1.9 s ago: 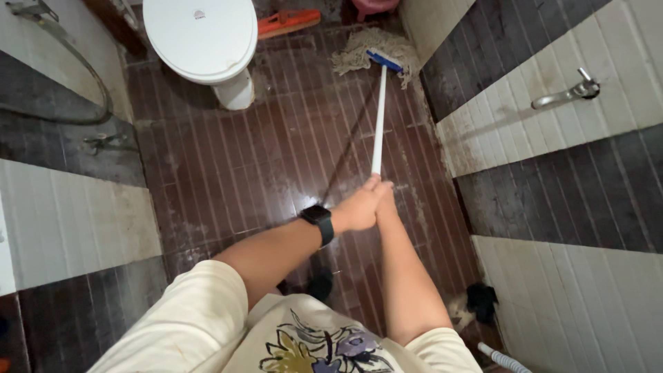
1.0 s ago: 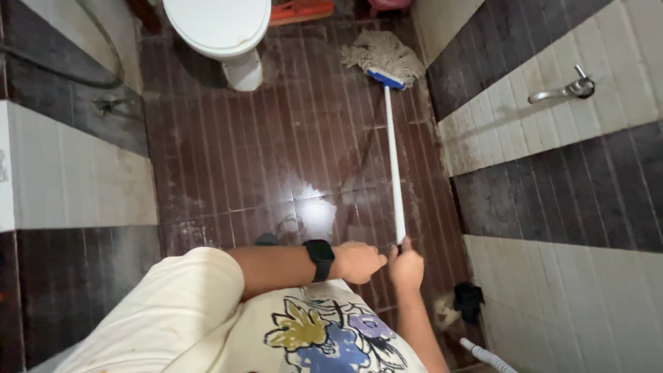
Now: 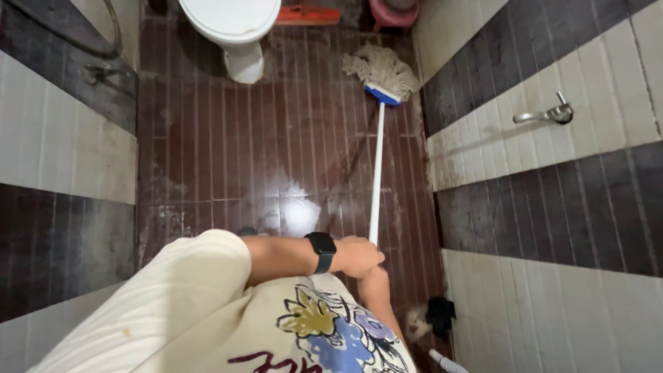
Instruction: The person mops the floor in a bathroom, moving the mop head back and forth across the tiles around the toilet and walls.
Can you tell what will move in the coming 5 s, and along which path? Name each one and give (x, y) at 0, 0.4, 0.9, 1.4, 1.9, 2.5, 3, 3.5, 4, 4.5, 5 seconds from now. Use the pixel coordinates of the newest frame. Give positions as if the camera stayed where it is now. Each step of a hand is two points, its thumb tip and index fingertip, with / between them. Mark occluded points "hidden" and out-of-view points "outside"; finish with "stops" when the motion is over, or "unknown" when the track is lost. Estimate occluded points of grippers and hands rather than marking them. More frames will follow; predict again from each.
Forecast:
string mop with white handle and blue clamp: (378, 153) (378, 146) (390, 96) (374, 121) (384, 122) (389, 98) (384, 132) (391, 102) (387, 107) (381, 128) (400, 92)
left hand: (370, 266)/(372, 262) (365, 260)/(385, 248) (384, 181)/(409, 157) (354, 227)/(368, 217) (349, 231)/(376, 200) (360, 192)/(372, 179) (368, 246)/(384, 244) (384, 201)/(398, 201) (369, 212)/(383, 211) (357, 253)/(368, 251) (370, 192)/(396, 178)
right hand: (361, 265)/(364, 261) (372, 243)/(385, 230) (392, 165)/(397, 155) (349, 225)/(354, 222) (362, 214)/(366, 222) (375, 179)/(381, 180) (366, 238)/(371, 242) (368, 190)/(378, 192) (360, 197)/(369, 199) (346, 231)/(359, 228) (374, 174)/(378, 179)

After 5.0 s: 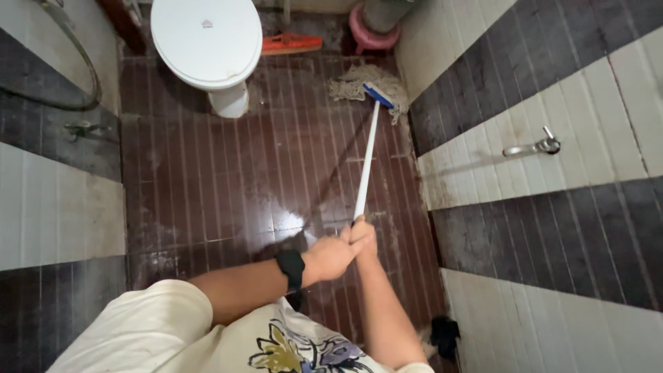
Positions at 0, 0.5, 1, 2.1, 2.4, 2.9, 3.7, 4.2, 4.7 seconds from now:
string mop with white handle and blue clamp: (371, 143) (369, 153) (359, 203) (355, 162) (348, 192) (368, 166) (361, 166) (374, 168) (372, 144)
left hand: (343, 256)/(369, 238) (345, 271)/(356, 263) (336, 349)/(355, 340) (330, 316)/(333, 317) (327, 339)/(329, 336) (333, 314)/(338, 308) (335, 306)/(335, 303) (340, 307)/(340, 300) (335, 268)/(336, 265)
right hand: (353, 222)/(358, 225) (357, 230)/(359, 236) (361, 334)/(379, 320) (345, 255)/(352, 256) (340, 326)/(361, 307) (366, 262)/(377, 259) (351, 264)/(359, 267) (362, 267)/(368, 265) (355, 222)/(361, 218)

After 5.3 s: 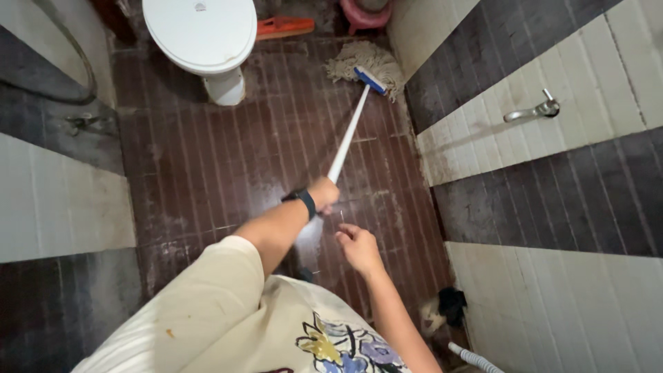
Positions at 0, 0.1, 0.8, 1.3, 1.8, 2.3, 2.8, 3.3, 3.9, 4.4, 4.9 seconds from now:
string mop with white handle and blue clamp: (353, 124) (346, 117) (355, 139) (377, 103) (371, 121) (355, 178) (373, 165) (372, 117) (360, 193) (360, 140) (358, 128)
left hand: (335, 193)/(335, 195) (312, 175)/(308, 176) (314, 233)/(313, 239) (378, 165)/(374, 170) (363, 204)/(367, 209) (362, 263)/(359, 266) (329, 234)/(330, 245) (349, 225)/(351, 227) (366, 281)/(367, 275) (349, 262)/(348, 250) (341, 245)/(342, 236)
right hand: (339, 231)/(342, 224) (340, 235)/(342, 228) (315, 241)/(320, 237) (359, 204)/(365, 196) (358, 201)/(360, 201) (343, 305)/(360, 289) (381, 271)/(392, 263) (369, 193)/(377, 192) (357, 321)/(372, 302) (353, 236)/(363, 230) (357, 214)/(365, 211)

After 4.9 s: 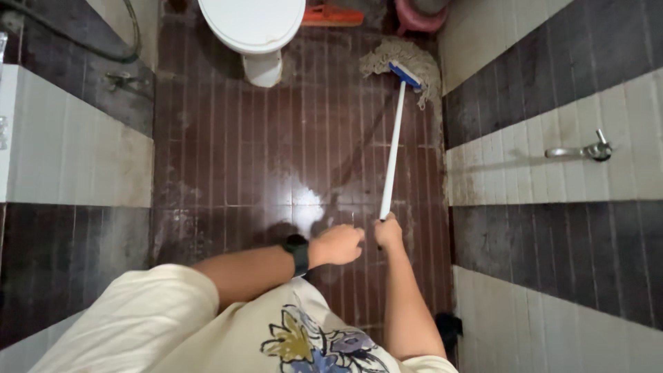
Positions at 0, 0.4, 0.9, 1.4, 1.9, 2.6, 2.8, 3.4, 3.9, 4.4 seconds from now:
string mop with white handle and blue clamp: (396, 133) (383, 175) (397, 158) (402, 134) (381, 185) (425, 139) (433, 138) (406, 183) (434, 154) (438, 129)
left hand: (357, 250)/(359, 240) (350, 270)/(356, 265) (343, 276)/(347, 271) (336, 270)/(339, 263) (349, 285)/(358, 279) (358, 275)/(362, 264) (358, 274)/(362, 262) (370, 286)/(376, 274) (357, 266)/(360, 258) (368, 262)/(370, 254)
right hand: (377, 220)/(386, 218) (360, 293)/(374, 279) (389, 253)/(402, 246) (399, 214)/(403, 213) (357, 312)/(369, 298) (408, 223)/(411, 218) (424, 212)/(422, 217) (380, 295)/(393, 281) (415, 246)/(423, 238) (419, 196)/(413, 206)

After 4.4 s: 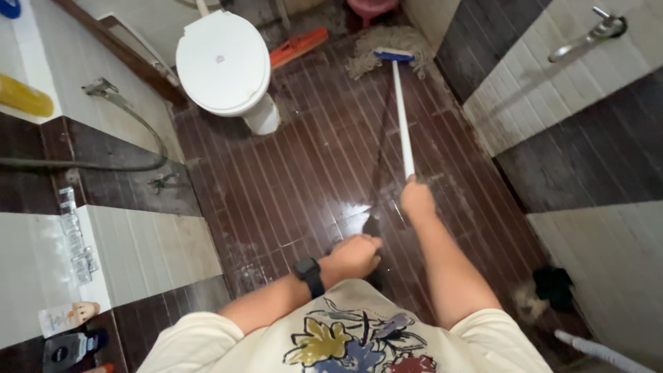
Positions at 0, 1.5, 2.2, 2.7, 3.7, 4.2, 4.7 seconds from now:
string mop with white handle and blue clamp: (401, 107) (350, 145) (350, 116) (349, 152) (350, 142) (356, 148) (362, 120)
left hand: (376, 260)/(376, 251) (380, 219)/(378, 222) (378, 191)/(375, 190) (384, 241)/(386, 237) (385, 199)/(385, 203) (377, 234)/(380, 223) (373, 186)/(372, 181)
right hand: (412, 176)/(414, 188) (367, 209)/(375, 199) (367, 169)/(371, 161) (337, 240)/(344, 223) (368, 202)/(380, 186) (375, 229)/(383, 216) (377, 168)/(385, 158)

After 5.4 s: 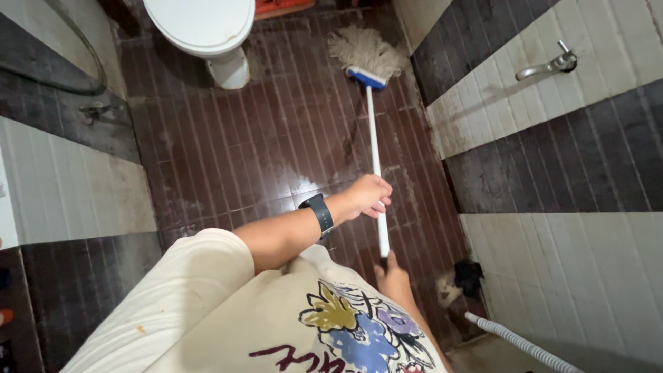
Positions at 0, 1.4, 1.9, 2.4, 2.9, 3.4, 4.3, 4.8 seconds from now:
string mop with white handle and blue clamp: (374, 145) (374, 126) (382, 116) (384, 90) (387, 138) (406, 98) (399, 143) (412, 93)
left hand: (388, 191)/(390, 191) (368, 187)/(369, 191) (358, 202)/(373, 198) (355, 200)/(372, 195) (371, 196)/(386, 193) (362, 193)/(377, 190) (389, 226)/(394, 222) (377, 217)/(382, 213)
right hand: (376, 267)/(392, 252) (378, 227)/(391, 217) (390, 210)/(397, 204) (389, 166)/(396, 165) (393, 248)/(406, 235) (417, 177)/(426, 168) (403, 250)/(413, 237) (411, 173)/(416, 172)

